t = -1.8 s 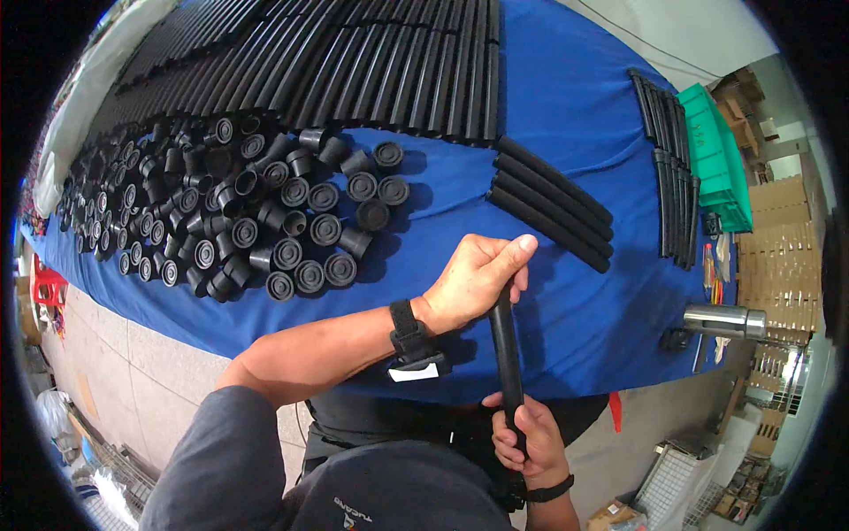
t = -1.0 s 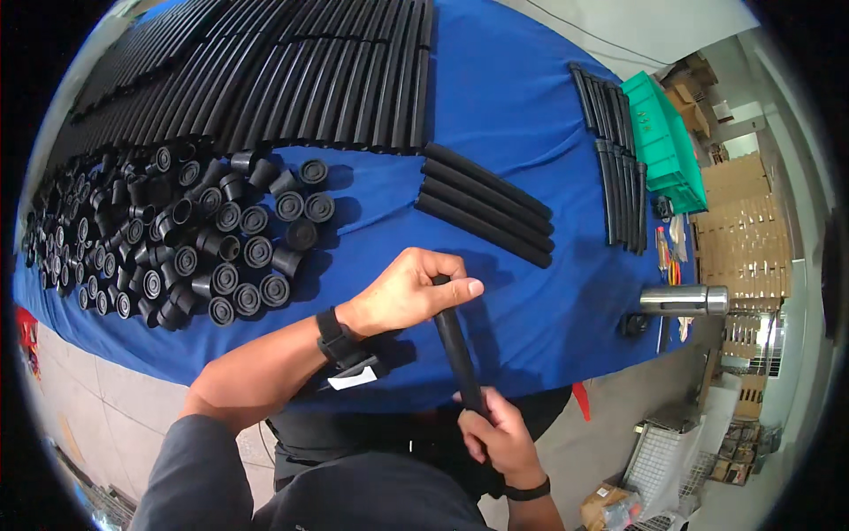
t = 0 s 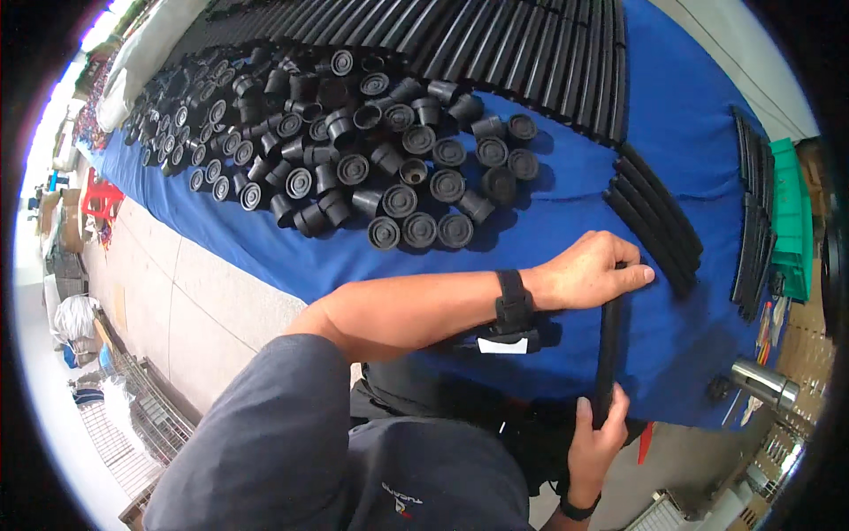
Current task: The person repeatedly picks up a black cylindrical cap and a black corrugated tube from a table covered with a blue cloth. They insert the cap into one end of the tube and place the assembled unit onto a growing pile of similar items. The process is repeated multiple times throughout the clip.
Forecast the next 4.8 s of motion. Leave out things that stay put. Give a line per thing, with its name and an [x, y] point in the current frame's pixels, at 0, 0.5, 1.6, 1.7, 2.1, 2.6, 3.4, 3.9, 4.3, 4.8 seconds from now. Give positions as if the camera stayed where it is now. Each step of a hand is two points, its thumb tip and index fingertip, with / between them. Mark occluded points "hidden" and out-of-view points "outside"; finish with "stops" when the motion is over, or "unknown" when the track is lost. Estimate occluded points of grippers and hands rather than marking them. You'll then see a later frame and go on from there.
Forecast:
black tube: [610, 345] [605, 352] [607, 362] [608, 359] [616, 351] [614, 361] [615, 355] [614, 362] [610, 360] [617, 357]
right hand: [578, 408]/[595, 388] [578, 405]/[596, 387] [581, 414]/[587, 394] [583, 413]/[588, 395] [574, 409]/[595, 394] [590, 414]/[588, 398] [574, 411]/[591, 395] [582, 420]/[581, 402] stops

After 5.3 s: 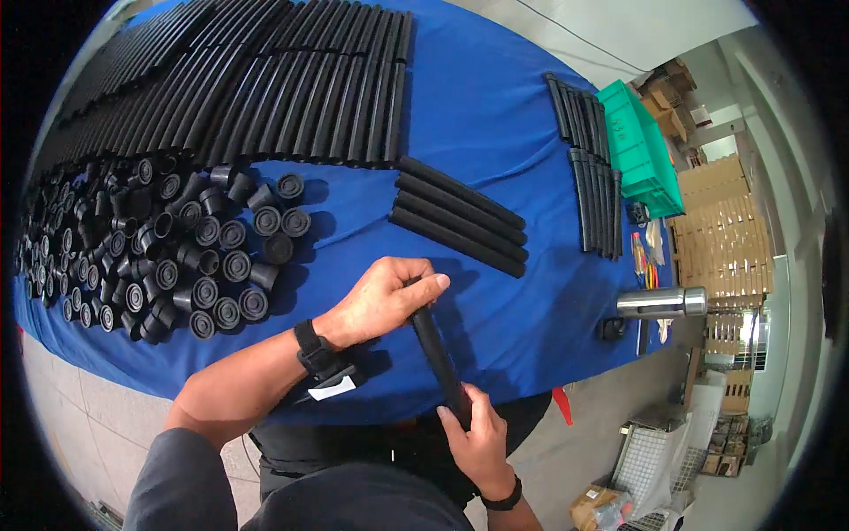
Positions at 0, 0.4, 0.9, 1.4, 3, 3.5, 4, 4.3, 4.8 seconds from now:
black tube: [439, 361] [441, 356] [432, 357] [488, 324] [619, 206] [616, 216] stops
black cylindrical cap: [411, 284] [413, 284] [408, 286] [473, 250] [619, 174] stops
black tube: [459, 243] [459, 243] [459, 243] [459, 243] [459, 243] [459, 243] [438, 277] [435, 288] [433, 288]
left hand: [448, 281]/[427, 307] [447, 279]/[429, 305] [442, 282]/[433, 300] [435, 275]/[442, 264] [454, 325]/[447, 317] [458, 321]/[443, 319] [355, 257]/[345, 246] [286, 285]/[251, 266] [283, 283]/[253, 260]
right hand: [440, 409]/[459, 387] [448, 408]/[456, 390] [443, 413]/[448, 397] [495, 375]/[511, 356] [615, 220]/[625, 223] [491, 300]/[499, 257] [473, 311]/[482, 288] [462, 331]/[477, 312] [459, 328]/[474, 311]

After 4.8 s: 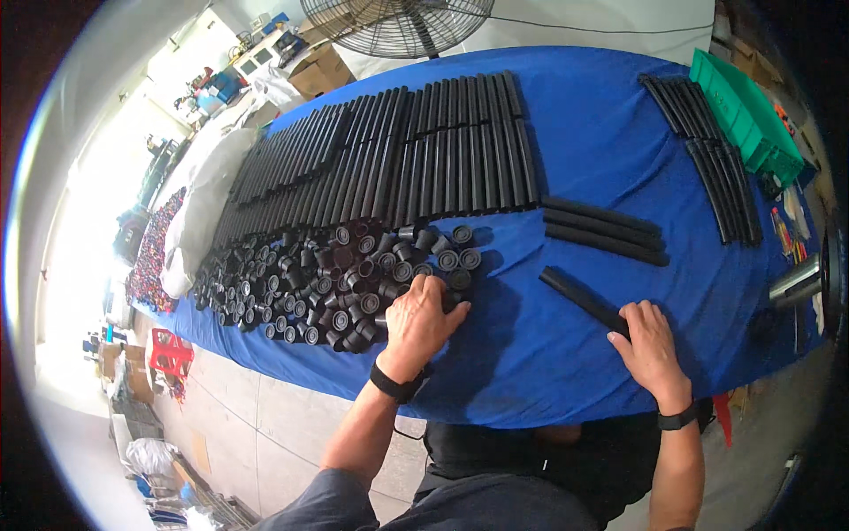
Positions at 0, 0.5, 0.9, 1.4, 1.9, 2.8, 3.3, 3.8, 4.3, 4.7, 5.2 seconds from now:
black tube: [586, 301] [587, 301] [583, 297] [621, 332] [616, 348] [662, 317] [598, 328] [615, 339] [614, 343] [645, 343] [635, 349]
black cylindrical cap: hidden [505, 313] [596, 361] [580, 340] [575, 343] hidden hidden [569, 361] [570, 361] [587, 313] [581, 313]
left hand: [464, 307]/[439, 291] [500, 321]/[491, 284] [605, 338]/[620, 352] [606, 326]/[626, 299] [592, 358]/[632, 337] [617, 345]/[634, 345] [615, 353]/[636, 331] [602, 355]/[639, 332] [602, 356]/[637, 338] [593, 303]/[615, 283] [578, 272]/[606, 312]
right hand: [615, 336]/[625, 319] [616, 336]/[627, 318] [619, 335]/[627, 317] [649, 368]/[655, 355] [632, 374]/[648, 348] [701, 325]/[696, 317] [641, 358]/[662, 342] [639, 374]/[653, 349] [638, 377]/[647, 357] [652, 364]/[647, 351] [638, 369]/[635, 364]

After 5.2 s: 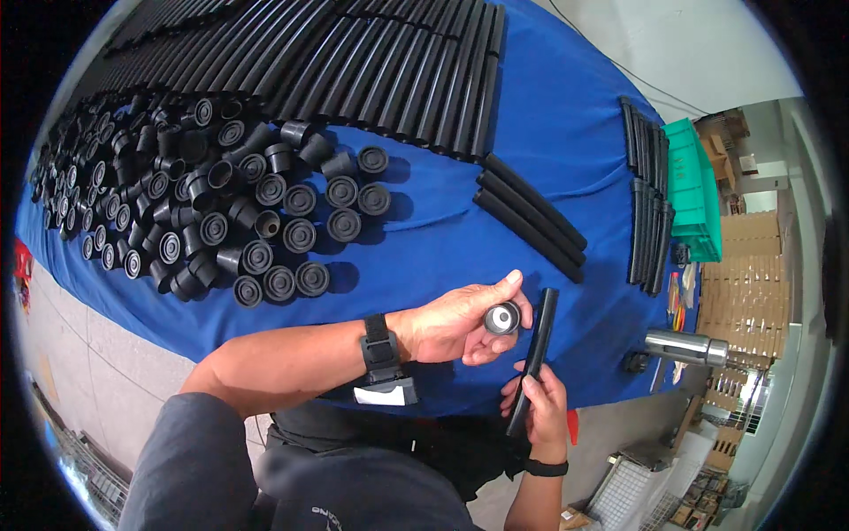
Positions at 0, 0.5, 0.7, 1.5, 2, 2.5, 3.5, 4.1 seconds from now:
black tube: [533, 361] [534, 362] [528, 364] [493, 378] [492, 377] [495, 377] [471, 358] [488, 373]
black cylindrical cap: [501, 319] [508, 313] [509, 318] [491, 288] hidden hidden [464, 287] [483, 291]
left hand: [510, 269]/[527, 324] [512, 276]/[536, 319] [513, 276]/[535, 328] [492, 230]/[513, 294] [521, 271]/[499, 314] [518, 275]/[503, 314] [456, 213]/[484, 269] [516, 293]/[489, 314]

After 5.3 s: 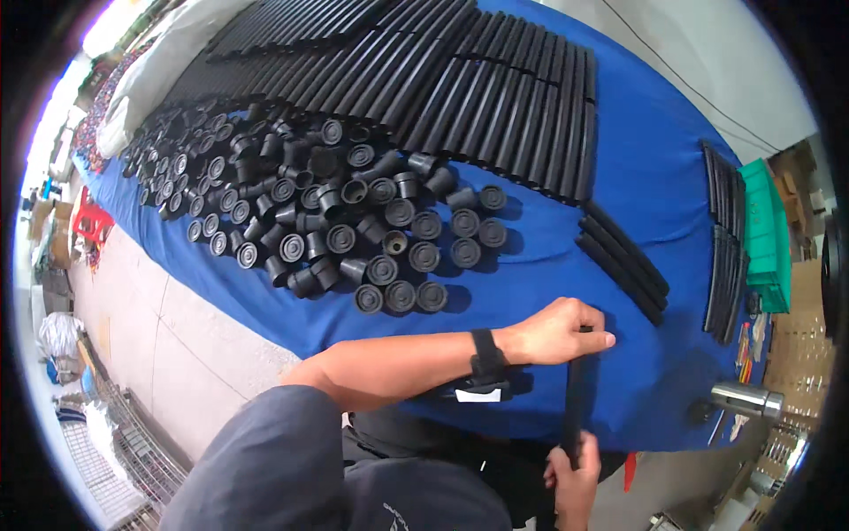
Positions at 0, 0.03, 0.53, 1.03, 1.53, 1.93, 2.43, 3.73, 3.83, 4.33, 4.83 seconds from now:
black tube: [577, 402] [577, 401] [584, 405] [580, 403] [637, 351] [618, 309] [631, 309] [567, 389] [564, 390] [559, 396] [569, 392]
black cylindrical cap: hidden hidden hidden hidden [666, 278] [632, 237] [646, 236] [564, 313] stops
left hand: [613, 339]/[583, 353] [614, 336]/[584, 349] [617, 336]/[585, 351] [610, 338]/[592, 342] [595, 407]/[613, 385] [597, 408]/[614, 382] [596, 409]/[612, 383] [589, 317]/[577, 325] [589, 318]/[576, 328] [589, 320]/[572, 335] [594, 323]/[577, 338]
right hand: [558, 449]/[564, 433] [560, 444]/[571, 429] [563, 444]/[589, 422] [561, 453]/[568, 440] [590, 399]/[634, 382] [573, 372]/[643, 350] [586, 371]/[657, 346] [556, 437]/[567, 413] [546, 437]/[553, 415] [549, 445]/[555, 428] [553, 442]/[567, 424]

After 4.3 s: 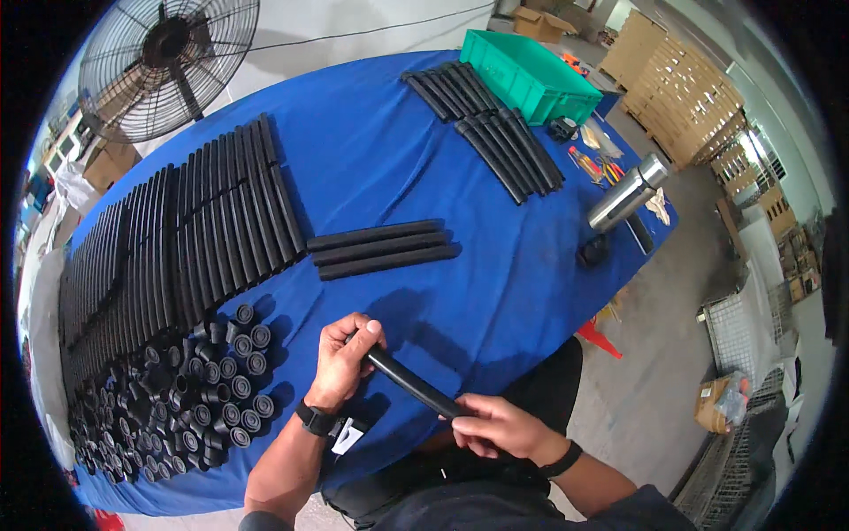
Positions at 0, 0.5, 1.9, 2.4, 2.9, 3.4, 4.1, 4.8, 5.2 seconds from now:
black tube: [415, 386] [420, 377] [431, 386] [427, 386] [423, 374] [522, 255] [470, 82] stops
black cylindrical cap: [356, 340] [358, 336] [365, 334] [367, 331] [360, 329] [487, 170] [455, 66] stops
left hand: [373, 321]/[376, 341] [378, 319]/[381, 339] [383, 316]/[393, 343] [386, 314]/[395, 335] [390, 315]/[392, 326] [445, 252]/[465, 262] [497, 308]/[490, 301] [498, 317]/[490, 310] [500, 313]/[491, 310]
right hand: [452, 423]/[453, 404] [454, 417]/[459, 393] [475, 416]/[453, 414] [447, 421]/[440, 392] [467, 420]/[462, 407] [531, 312]/[548, 306] [465, 101]/[478, 99] [465, 104]/[476, 100] [467, 88]/[481, 87]

